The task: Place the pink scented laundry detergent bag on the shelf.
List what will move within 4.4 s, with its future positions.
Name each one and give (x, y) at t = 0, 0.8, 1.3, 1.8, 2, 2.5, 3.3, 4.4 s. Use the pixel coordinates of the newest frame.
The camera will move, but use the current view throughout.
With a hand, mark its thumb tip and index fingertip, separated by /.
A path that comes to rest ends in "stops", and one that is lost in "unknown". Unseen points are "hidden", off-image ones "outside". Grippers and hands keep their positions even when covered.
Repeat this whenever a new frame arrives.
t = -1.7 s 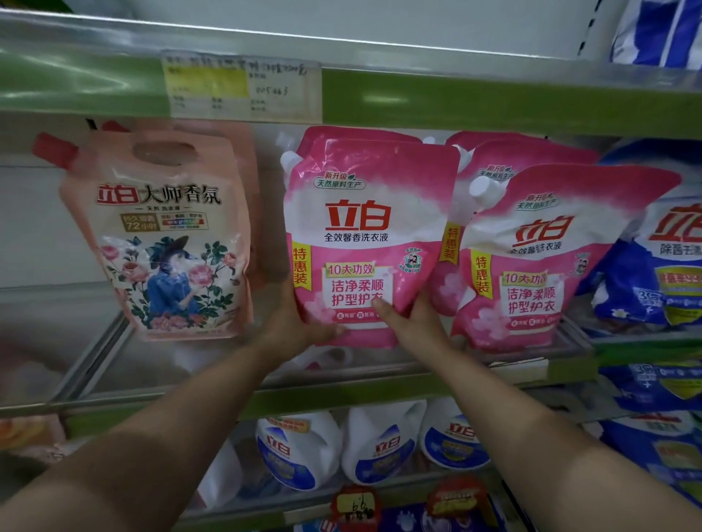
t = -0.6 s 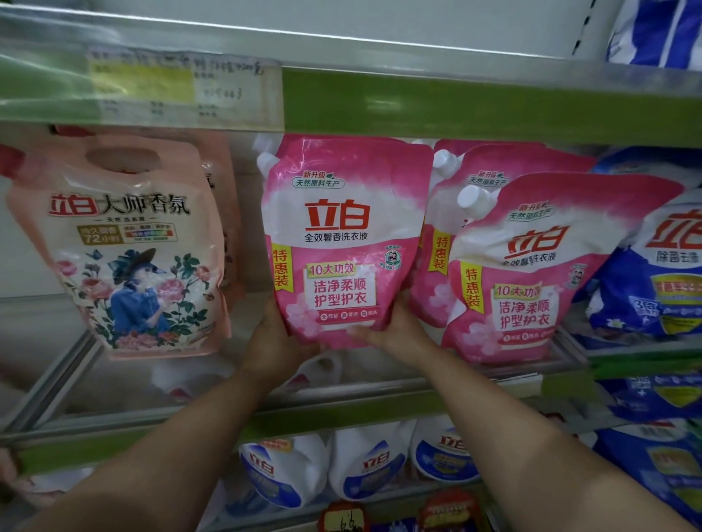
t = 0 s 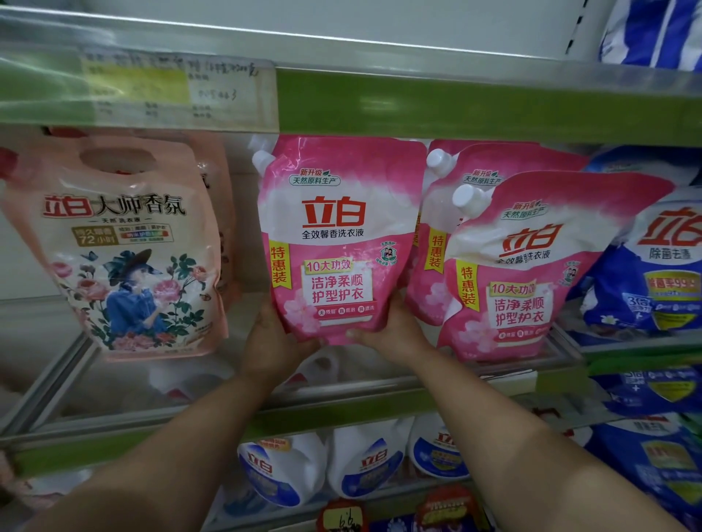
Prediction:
left hand: (337, 337)/(300, 290) (312, 329)/(265, 297) (195, 345)/(181, 325) outside outside outside outside outside
right hand: (343, 332)/(367, 287) (355, 318)/(374, 301) (245, 334)/(267, 326) outside outside outside outside outside

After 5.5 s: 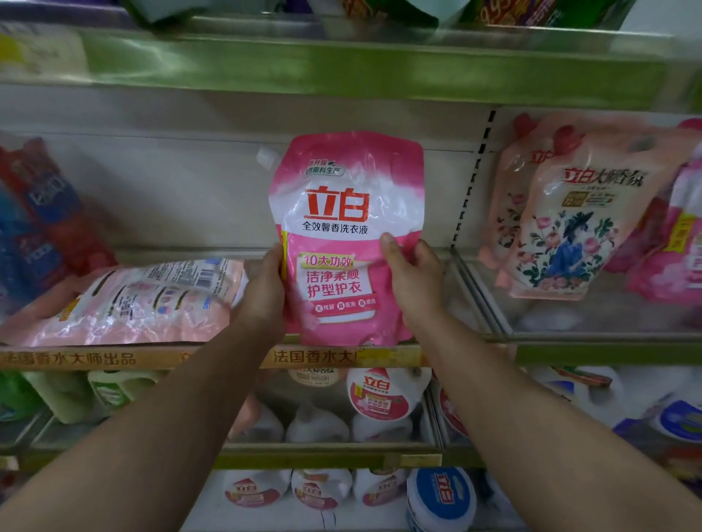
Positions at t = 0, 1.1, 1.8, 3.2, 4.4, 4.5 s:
pink and white detergent pouch: (344, 236) (561, 232) outside outside outside outside
left hand: (288, 240)/(320, 256) (473, 237)/(489, 242) (688, 252)/outside outside/(698, 266) outside/(670, 269) outside/(667, 270)
right hand: (383, 234)/(383, 245) (608, 228)/(597, 245) outside outside outside outside

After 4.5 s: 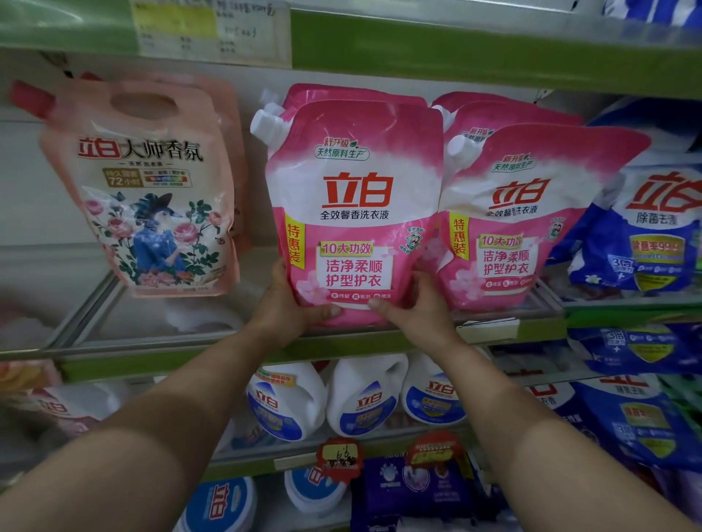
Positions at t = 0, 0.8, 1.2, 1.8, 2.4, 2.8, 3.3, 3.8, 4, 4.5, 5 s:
pink and white detergent pouch: (354, 215) (354, 213) (356, 213) (191, 281) stops
left hand: (339, 306)/(304, 257) (340, 308)/(302, 262) (333, 299)/(286, 257) (177, 318)/(154, 286) outside outside outside outside outside outside outside
right hand: (368, 299)/(390, 275) (414, 273)/(414, 290) (406, 288)/(409, 286) (208, 303)/(197, 297) outside outside outside outside outside outside outside

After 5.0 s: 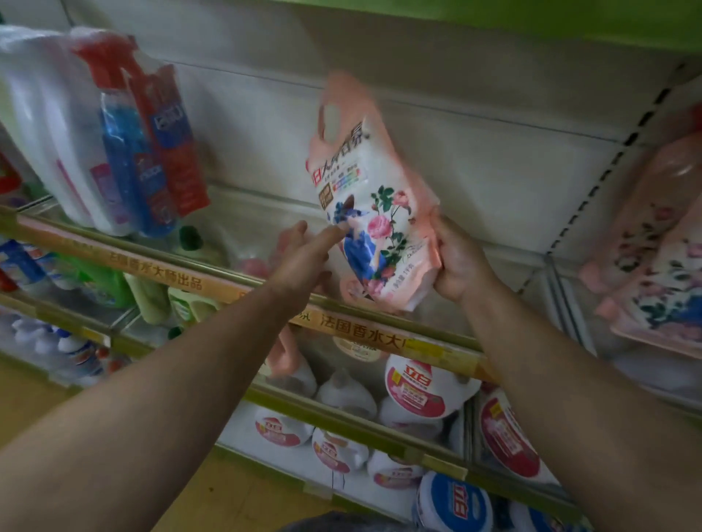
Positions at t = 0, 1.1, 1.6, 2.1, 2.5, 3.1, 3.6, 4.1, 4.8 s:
peach floral detergent pouch: (371, 203) (416, 184) (430, 205) (435, 206) (441, 208) (447, 207) (445, 210) (599, 239) outside
left hand: (348, 224)/(315, 220) (421, 203)/(421, 208) (421, 211)/(409, 209) (422, 213)/(409, 206) (412, 201)/(403, 202) (400, 276)/(388, 254) (403, 275)/(392, 257) (558, 310)/(542, 286) outside/(672, 309)
right hand: (423, 209)/(402, 216) (488, 219)/(454, 223) (535, 186)/(478, 184) (455, 220)/(466, 204) (464, 218)/(477, 207) (444, 279)/(459, 262) (450, 278)/(466, 261) (618, 318)/(637, 300) outside

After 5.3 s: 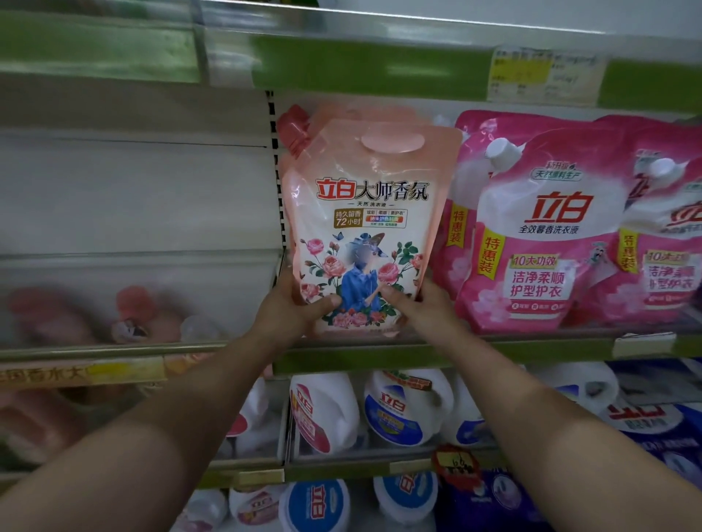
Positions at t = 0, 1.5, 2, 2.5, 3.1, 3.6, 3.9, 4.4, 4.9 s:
left hand: (339, 294)/(316, 268) (342, 326)/(308, 284) (355, 350)/(327, 311) (464, 341)/(439, 291) (468, 260)/(477, 267) (448, 259)/(460, 268) (456, 260)/(478, 273) (456, 256)/(467, 266) (465, 263)/(475, 267)
right hand: (380, 284)/(386, 276) (380, 318)/(401, 279) (469, 326)/(501, 304) (522, 310)/(549, 292) (587, 265)/(569, 256) (589, 268)/(590, 281) (589, 246)/(579, 242) (600, 219)/(597, 238) (618, 191)/(641, 212)

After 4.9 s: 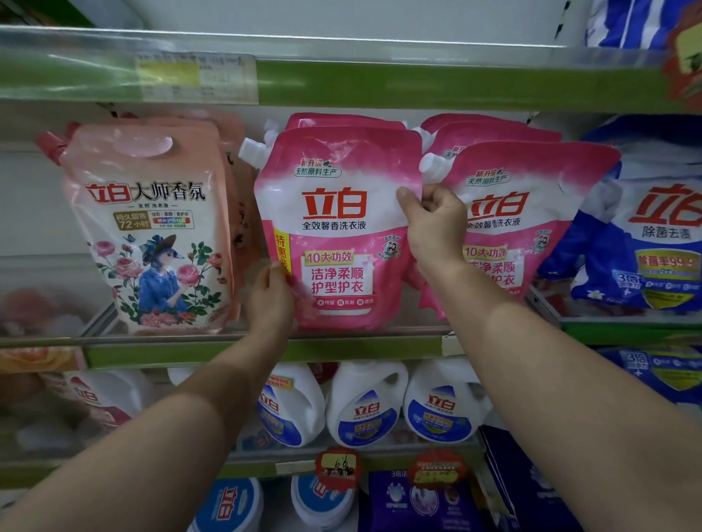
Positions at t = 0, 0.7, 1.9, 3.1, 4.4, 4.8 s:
left hand: (273, 260)/(289, 265) (410, 321)/(407, 301) (446, 234)/(439, 233) (431, 248)/(444, 243) (409, 285)/(411, 285) (347, 293)/(272, 254)
right hand: (401, 187)/(413, 207) (491, 266)/(520, 262) (571, 185)/(564, 215) (549, 237)/(543, 230) (488, 253)/(501, 257) (355, 302)/(383, 264)

